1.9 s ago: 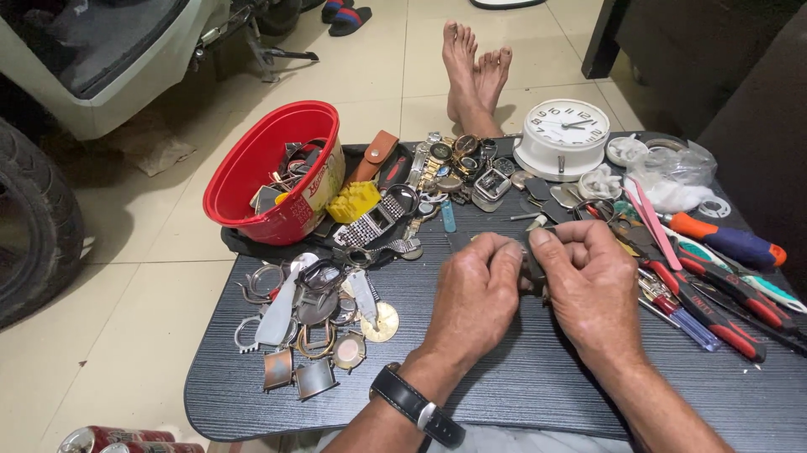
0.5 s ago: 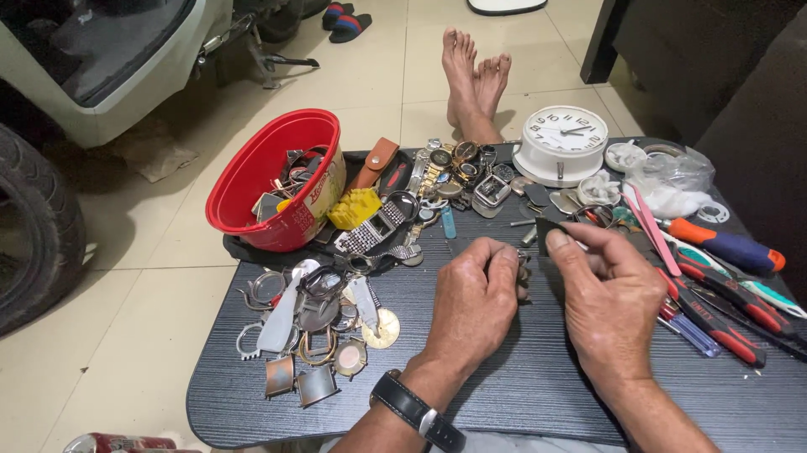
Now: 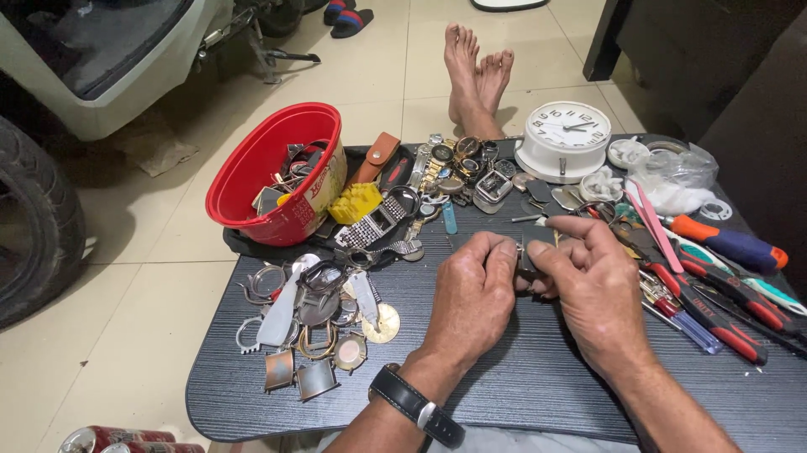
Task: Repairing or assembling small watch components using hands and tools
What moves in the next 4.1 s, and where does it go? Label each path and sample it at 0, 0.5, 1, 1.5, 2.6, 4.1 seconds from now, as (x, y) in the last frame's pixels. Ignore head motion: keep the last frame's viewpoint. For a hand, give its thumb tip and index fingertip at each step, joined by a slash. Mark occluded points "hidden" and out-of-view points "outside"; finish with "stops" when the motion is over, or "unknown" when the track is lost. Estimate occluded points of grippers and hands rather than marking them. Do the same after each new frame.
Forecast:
dark folded piece of sandpaper: (538, 243) (534, 248) (545, 244) (560, 245) (555, 244) (566, 251)
left hand: (509, 249)/(519, 262) (507, 248)/(526, 257) (517, 254)/(527, 267) (518, 255)/(527, 266) (512, 254)/(527, 266) (517, 265)/(523, 268)

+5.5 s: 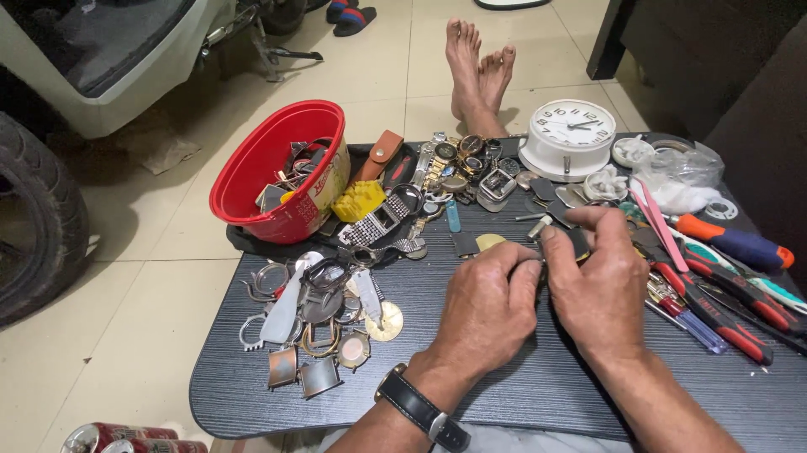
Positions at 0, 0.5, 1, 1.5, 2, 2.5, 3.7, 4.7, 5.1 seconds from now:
left hand: (530, 271)/(535, 271) (528, 265)/(534, 270) (525, 261)/(531, 263) (521, 259)/(524, 271) (522, 251)/(534, 269) stops

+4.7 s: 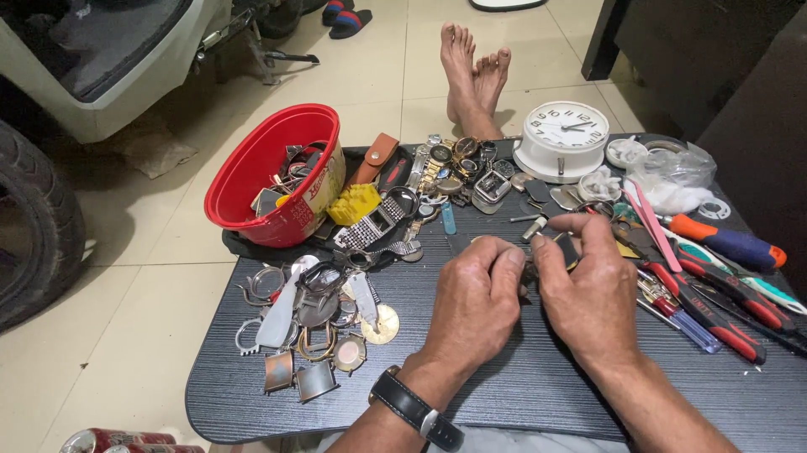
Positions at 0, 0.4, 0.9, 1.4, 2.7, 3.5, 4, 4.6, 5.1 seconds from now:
dark folded piece of sandpaper: (565, 249) (564, 249) (566, 251) (568, 247) (573, 247) (561, 244) (564, 248) (565, 250) (592, 238)
left hand: (514, 253)/(526, 270) (512, 253)/(525, 270) (510, 251)/(525, 269) (516, 250)/(530, 267) (527, 269)/(534, 275) (518, 272)/(517, 273) (517, 269)/(519, 272) (516, 265)/(518, 271) (526, 269)/(526, 273)
right hand: (547, 244)/(555, 224) (538, 243)/(551, 224) (544, 245)/(550, 228) (542, 237)/(551, 225) (543, 235)/(562, 224) (538, 243)/(558, 225) (539, 246)/(559, 221) (537, 247)/(559, 223) (570, 230)/(592, 212)

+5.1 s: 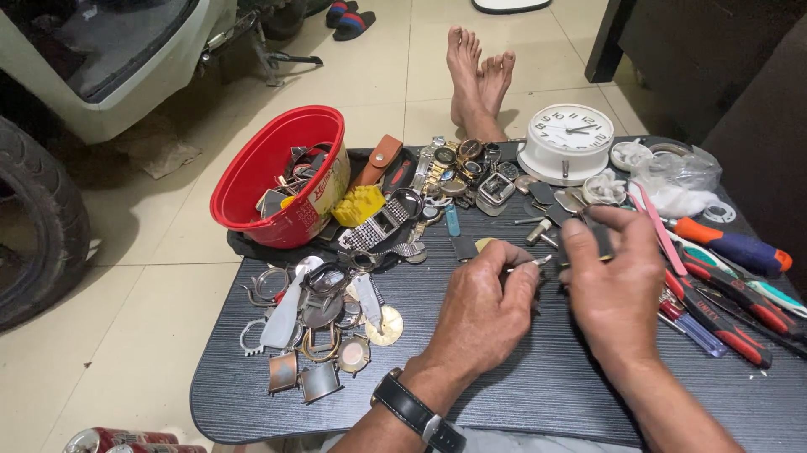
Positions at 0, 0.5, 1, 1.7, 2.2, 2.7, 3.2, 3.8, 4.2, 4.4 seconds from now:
dark folded piece of sandpaper: (595, 240) (571, 252) (575, 249) (571, 252) (568, 257) (570, 255) (563, 254) (566, 261) (590, 256) (574, 256)
left hand: (529, 272)/(529, 276) (516, 263)/(528, 266) (520, 262)/(530, 266) (518, 264)/(528, 270) (516, 262)/(522, 270) (518, 258)/(523, 269) (514, 259)/(517, 263) (520, 261)/(524, 266) (513, 255)/(517, 266) (529, 257)/(527, 272)
right hand: (573, 232)/(595, 214) (543, 247)/(564, 228) (551, 240)/(562, 228) (544, 249)/(550, 232) (545, 250)/(556, 235) (550, 257)/(553, 231) (538, 256)/(550, 232) (549, 265)/(561, 230) (563, 253)/(578, 226) (545, 252)/(545, 242)

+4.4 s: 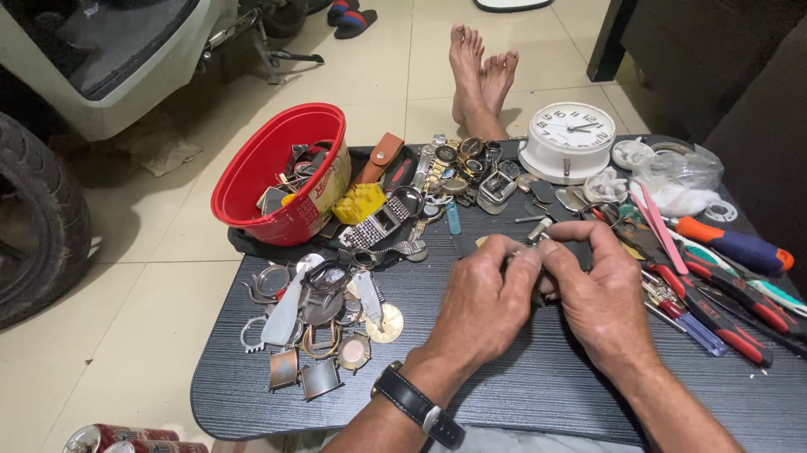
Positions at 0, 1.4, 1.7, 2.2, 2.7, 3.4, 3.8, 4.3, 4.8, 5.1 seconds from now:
dark folded piece of sandpaper: (575, 254) (573, 249) (579, 257) (571, 260) (546, 259) (539, 263) (566, 261) (571, 256) stops
left hand: (530, 255)/(527, 270) (523, 269)/(536, 273) (527, 270)/(538, 270) (519, 264)/(527, 262) (517, 261)/(525, 258) (518, 261)/(531, 261) (518, 265)/(524, 269) stops
right hand: (546, 250)/(546, 240) (543, 247)/(563, 224) (545, 243)/(559, 248) (540, 249)/(542, 253) (550, 249)/(544, 235) (543, 253)/(529, 239) (543, 254)/(530, 243) (543, 245)/(542, 237) (552, 248)/(548, 233) (547, 248)/(551, 236)

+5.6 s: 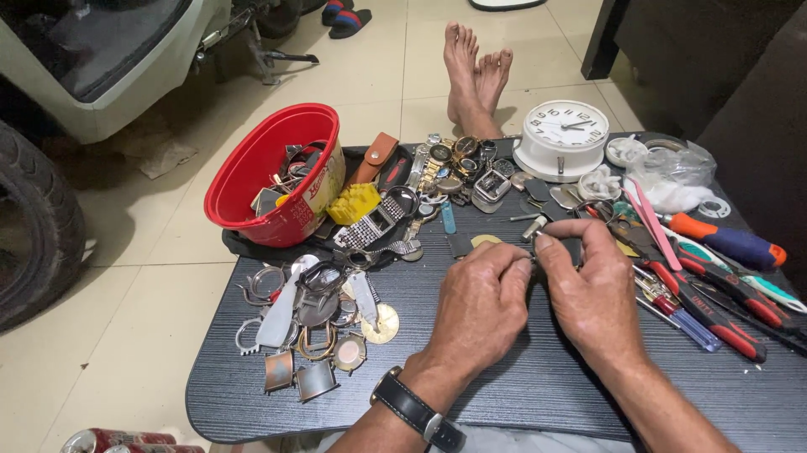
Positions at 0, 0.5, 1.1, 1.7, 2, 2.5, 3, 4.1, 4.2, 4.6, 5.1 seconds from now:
left hand: (521, 266)/(532, 264) (523, 262)/(537, 261) (518, 263)/(526, 270) (519, 263)/(525, 276) (519, 263)/(524, 271) (520, 266)/(524, 276) (520, 263)/(523, 272) (516, 261)/(518, 274) (519, 265)/(523, 274) (515, 260)/(519, 266) (519, 260)/(527, 268)
right hand: (545, 245)/(551, 233) (552, 239)/(560, 227) (541, 253)/(556, 230) (541, 258)/(566, 218) (541, 253)/(547, 221) (543, 256)/(562, 219) (544, 254)/(564, 219) (544, 253)/(560, 221) (543, 250)/(560, 220) (541, 259)/(556, 225) (540, 249)/(561, 221)

